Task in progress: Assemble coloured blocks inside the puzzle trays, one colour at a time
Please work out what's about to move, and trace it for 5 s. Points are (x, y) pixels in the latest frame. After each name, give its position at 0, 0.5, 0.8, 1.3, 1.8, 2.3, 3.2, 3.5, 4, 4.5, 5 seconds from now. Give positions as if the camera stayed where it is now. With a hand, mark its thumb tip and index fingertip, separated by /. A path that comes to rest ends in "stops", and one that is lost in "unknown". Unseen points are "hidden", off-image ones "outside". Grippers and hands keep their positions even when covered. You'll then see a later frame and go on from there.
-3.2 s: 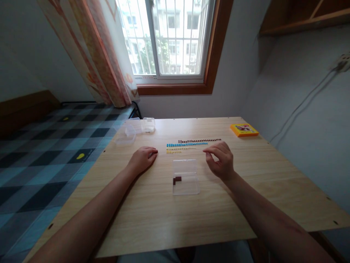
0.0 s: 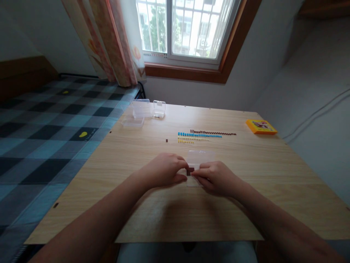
small brown block: (167, 140) (167, 140) (167, 140) (167, 140) (167, 140) (167, 140) (185, 148) (202, 170) hidden hidden hidden
left hand: (183, 178)/(188, 174) (183, 178)/(188, 174) (183, 178)/(188, 174) (183, 177)/(188, 174) (172, 162)/(172, 164) (167, 145)/(167, 137) (182, 150)/(178, 152) (201, 174)/(196, 178) (202, 175)/(202, 174) (198, 174)/(203, 172) (197, 175)/(201, 175)
right hand: (197, 177)/(192, 179) (197, 178)/(193, 179) (198, 180)/(194, 183) (198, 180)/(194, 184) (202, 177)/(198, 179) (231, 159)/(225, 157) (216, 166)/(210, 163) (207, 173)/(202, 170) (205, 173)/(203, 173) (204, 174)/(202, 173) (201, 177)/(202, 176)

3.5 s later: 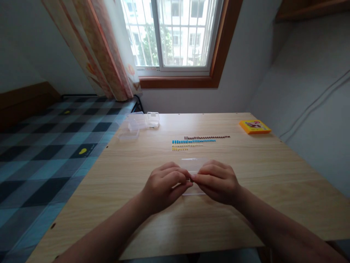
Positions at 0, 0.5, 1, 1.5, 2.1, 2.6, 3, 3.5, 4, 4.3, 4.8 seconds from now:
small brown block: (190, 178) hidden hidden hidden hidden hidden (188, 184) (186, 183) stops
left hand: (190, 182)/(185, 187) (192, 183)/(192, 182) (189, 183)/(192, 181) (188, 183)/(191, 184) (177, 180)/(169, 184) (180, 184)/(174, 187) stops
right hand: (197, 181)/(191, 179) (196, 181)/(193, 181) (194, 182)/(192, 181) (191, 186)/(192, 185) (195, 187)/(196, 192) (192, 185)/(193, 190) (193, 186)/(192, 190) (192, 185)/(189, 189) (191, 185)/(188, 187) (193, 183)/(189, 186) (194, 181)/(196, 186)

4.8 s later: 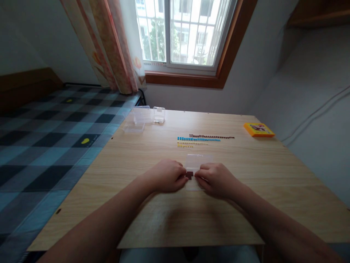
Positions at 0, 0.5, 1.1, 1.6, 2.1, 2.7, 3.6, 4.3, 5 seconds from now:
thin brown block: (190, 136) (190, 136) (190, 136) (190, 136) (189, 135) (189, 134) (179, 123) (187, 146) (197, 176)
thin brown block: (191, 136) (191, 136) (191, 136) (191, 136) (191, 136) (191, 135) (181, 124) (189, 147) (199, 177)
left hand: (185, 179)/(180, 182) (185, 180)/(180, 183) (179, 179)/(175, 184) (178, 145)/(179, 147) (187, 134)/(187, 133) (188, 135)/(188, 135) (179, 124)/(178, 125) (190, 182)/(192, 181) (195, 179)/(195, 181)
right hand: (199, 178)/(200, 182) (197, 177)/(197, 181) (199, 180)/(200, 184) (235, 145)/(230, 145) (229, 144)/(225, 143) (227, 145)/(222, 144) (226, 147)/(221, 147) (223, 155)/(219, 154) (220, 163)/(215, 163)

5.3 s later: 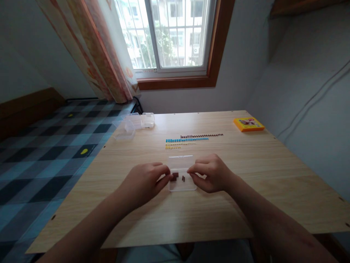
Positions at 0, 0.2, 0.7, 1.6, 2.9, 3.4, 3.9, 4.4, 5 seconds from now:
left hand: (170, 175)/(166, 180) (161, 161)/(155, 169) (170, 175)/(169, 166) (173, 179)/(172, 175) (173, 179)/(171, 176) (172, 179)/(171, 176) (172, 178)/(171, 175) (164, 158)/(162, 166) (165, 156)/(159, 164)
right hand: (194, 175)/(190, 178) (190, 182)/(189, 188) (188, 182)/(190, 187) (185, 178)/(186, 181) (187, 178)/(186, 182) (185, 178)/(187, 182) (186, 177)/(186, 181) (191, 161)/(192, 164) (183, 133)/(183, 134)

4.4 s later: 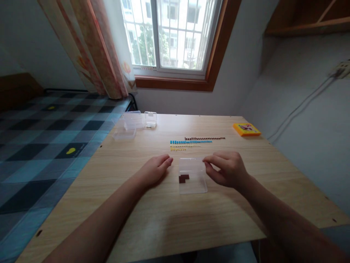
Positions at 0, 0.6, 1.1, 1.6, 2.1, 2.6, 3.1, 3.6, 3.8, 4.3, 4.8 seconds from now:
thin brown block: (185, 138) (185, 138) (184, 139) (187, 142) (193, 150) (192, 171) (192, 184) (193, 184) (193, 184) (193, 185) (190, 184)
left hand: (172, 160)/(169, 169) (173, 158)/(165, 166) (173, 159)/(166, 166) (173, 158)/(166, 166) (172, 162)/(168, 167) (172, 170)/(173, 171) (174, 171)/(174, 174) (177, 180)/(170, 182) (178, 186)/(177, 181) (180, 191)/(183, 178) (182, 194)/(182, 181)
right hand: (205, 163)/(203, 166) (187, 135)/(187, 136) (185, 138)/(188, 137) (185, 139)/(186, 136) (195, 149)/(198, 151) (197, 182)/(202, 186) (195, 185)/(200, 189) (199, 187)/(202, 191) (200, 186)/(200, 190) (198, 187)/(197, 189) (197, 188)/(195, 190)

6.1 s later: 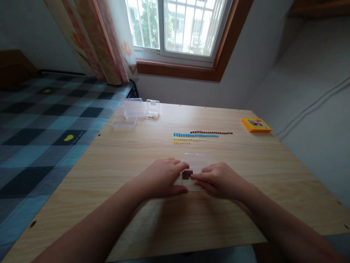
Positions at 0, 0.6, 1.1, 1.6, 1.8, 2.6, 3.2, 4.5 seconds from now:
left hand: (185, 191)/(185, 176) (185, 191)/(185, 175) (186, 191)/(185, 176) (186, 190)/(185, 176) (186, 191)/(185, 176) (186, 190)/(186, 176) (187, 190)/(186, 176) (173, 155)/(166, 162)
right hand: (198, 183)/(193, 181) (199, 177)/(201, 182) (195, 176)/(196, 179) (196, 177)/(196, 179) (196, 177)/(196, 179) (196, 176)/(197, 179) (194, 177)/(196, 179) (193, 130)/(192, 129)

